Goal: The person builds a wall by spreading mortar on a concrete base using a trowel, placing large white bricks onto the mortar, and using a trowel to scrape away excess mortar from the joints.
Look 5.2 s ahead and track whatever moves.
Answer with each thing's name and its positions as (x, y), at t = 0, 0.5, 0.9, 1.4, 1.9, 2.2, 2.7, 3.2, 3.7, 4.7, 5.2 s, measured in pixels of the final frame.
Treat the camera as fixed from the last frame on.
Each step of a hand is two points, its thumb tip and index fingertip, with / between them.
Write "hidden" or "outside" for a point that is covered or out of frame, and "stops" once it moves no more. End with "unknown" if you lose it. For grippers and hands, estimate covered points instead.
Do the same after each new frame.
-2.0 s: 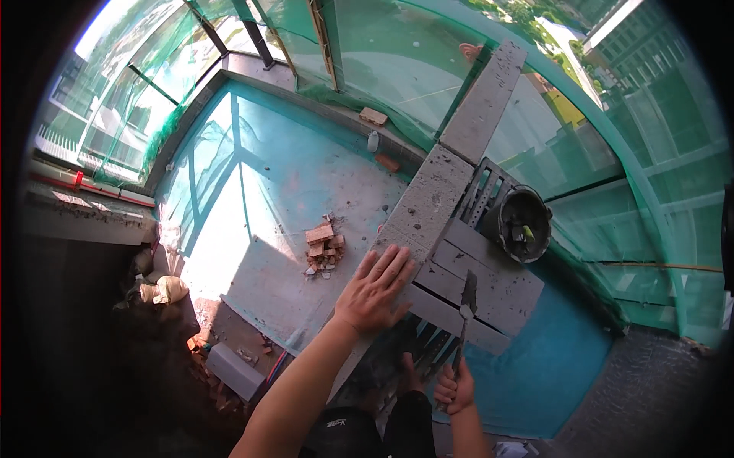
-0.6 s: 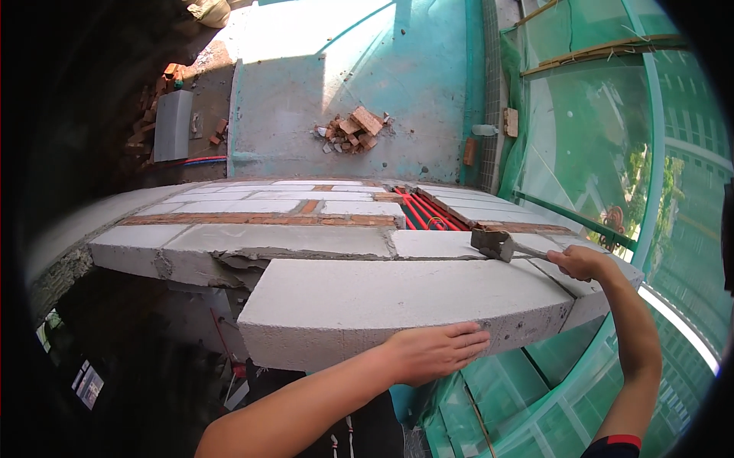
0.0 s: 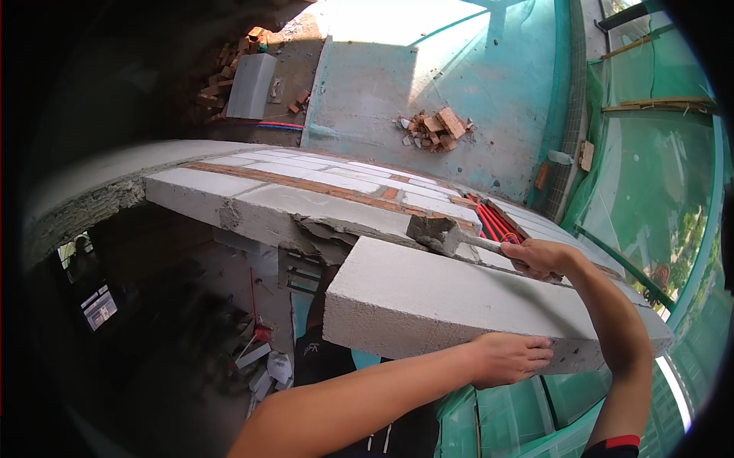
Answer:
metal brick trowel: (450, 237) (354, 209) (337, 234) (309, 280) (317, 258) (328, 275) (419, 381) (459, 377) (564, 355) (602, 354) (556, 330)
left hand: (518, 373)/(533, 363) (522, 368)/(534, 357) (382, 416)/(384, 404) (240, 309)/(239, 301) (231, 326)/(231, 321) (237, 316)/(239, 311) (243, 313)/(242, 313) (476, 351)/(513, 326) (465, 322)/(506, 289) (485, 320)/(520, 281) (484, 314)/(517, 273)
right hand: (503, 248)/(530, 270) (414, 216)/(445, 238) (413, 320)/(447, 384) (299, 344)/(301, 363) (319, 275)/(325, 275) (347, 299)/(351, 298) (388, 400)/(388, 401) (413, 397)/(404, 404) (500, 409)/(500, 401) (532, 385)/(517, 373) (487, 357)/(468, 352)

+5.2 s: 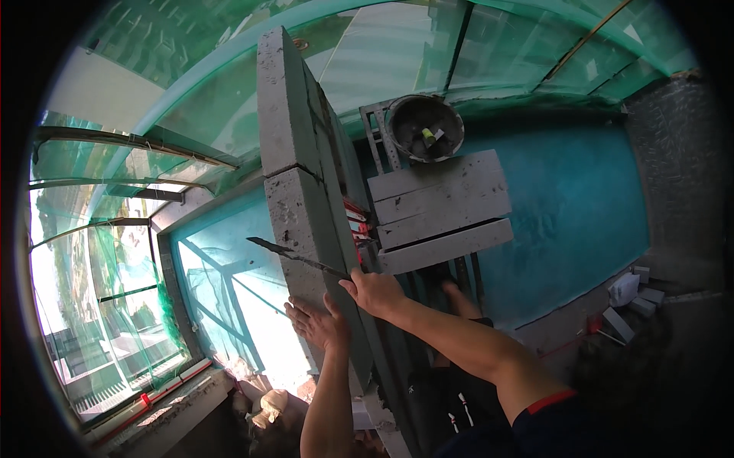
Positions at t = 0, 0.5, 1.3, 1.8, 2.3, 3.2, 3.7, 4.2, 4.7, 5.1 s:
metal brick trowel: (290, 254) (488, 289) (446, 234) hidden hidden hidden hidden hidden hidden (424, 341)
left hand: (325, 296)/(290, 299) (325, 308)/(291, 305) (359, 389)/(367, 389) (396, 386)/(408, 384) (493, 357)/(494, 350) (476, 401)/(472, 396) (466, 413)/(470, 405) (471, 417)/(470, 412) (455, 421)/(455, 419) (449, 426)/(449, 425)
right hand: (343, 282)/(361, 284) (504, 310)/(510, 315) (471, 275)/(475, 265) (398, 225)/(411, 222) (345, 276)/(351, 265) (402, 432)/(399, 425) (402, 443)/(400, 436) (409, 388)/(408, 379) (441, 271)/(442, 266) (460, 335)/(466, 317)

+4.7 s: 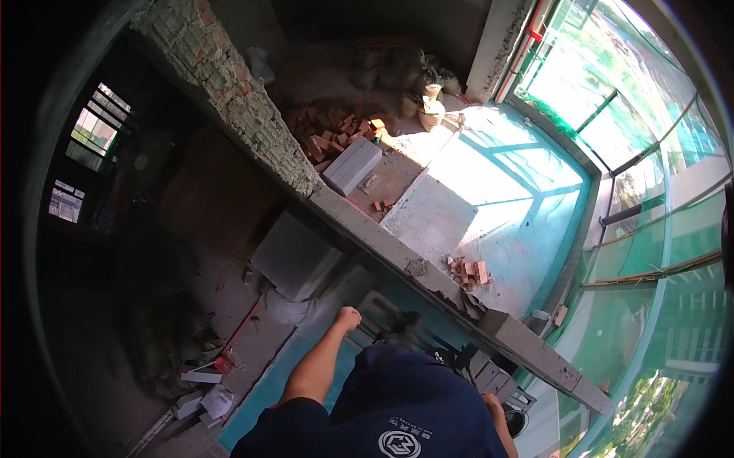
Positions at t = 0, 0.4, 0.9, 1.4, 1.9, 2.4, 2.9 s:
metal brick trowel: hidden (456, 373) (443, 407) (426, 418) (420, 412) (435, 414) (436, 403)
left hand: (359, 318)/(360, 319) (358, 309)/(360, 310) (369, 298)/(370, 300) (370, 274)/(370, 276) (386, 274)/(386, 276) (370, 281)/(371, 283) (361, 279)/(362, 280)
right hand: (472, 404)/(470, 404) (449, 398)/(452, 405) (426, 421)/(429, 425) (409, 423)/(403, 429) (400, 421)/(393, 423) (419, 419)/(415, 426) (422, 413)/(422, 418)

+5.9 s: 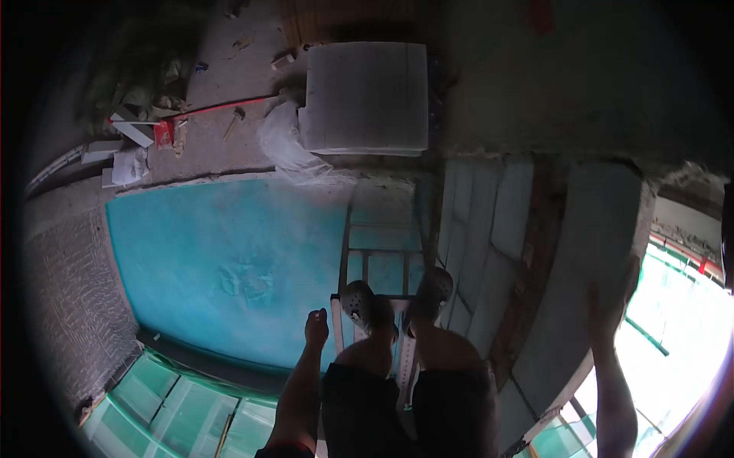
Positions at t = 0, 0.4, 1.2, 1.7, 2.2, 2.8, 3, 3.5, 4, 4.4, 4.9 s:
left hand: (322, 314)/(325, 319) (346, 300)/(349, 305) (366, 297)/(369, 301) (387, 296)/(391, 296) (217, 194)/(223, 193) (173, 113)/(175, 111) (132, 47)/(135, 47) unknown
right hand: (600, 287)/(633, 261) (622, 280)/(637, 266) (630, 154)/(649, 138) (303, 84)/(307, 78) (344, 63)/(342, 63) (233, 0)/(234, 3) (276, 22)/(271, 24) (261, 23)/(260, 26) outside outside outside

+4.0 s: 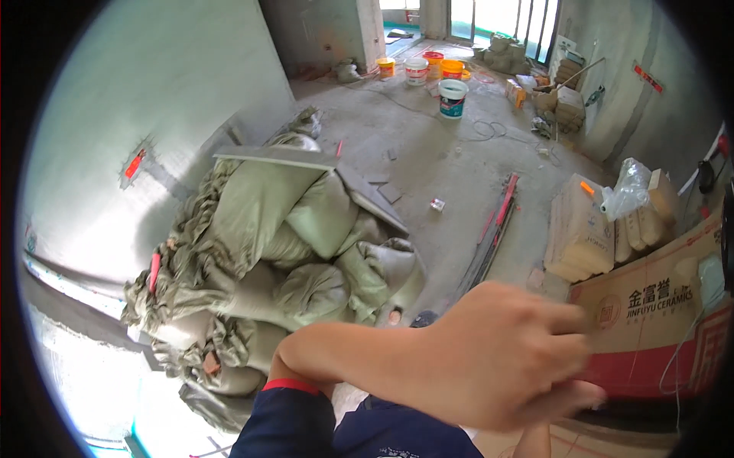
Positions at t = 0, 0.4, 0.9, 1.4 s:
left hand: (575, 385)/(542, 365) (449, 255)/(437, 246) (480, 172)/(475, 167) (437, 221)/(433, 227)
right hand: (534, 363)/(530, 367) (533, 368)/(530, 370) (535, 277)/(533, 280) (555, 165)/(555, 168)

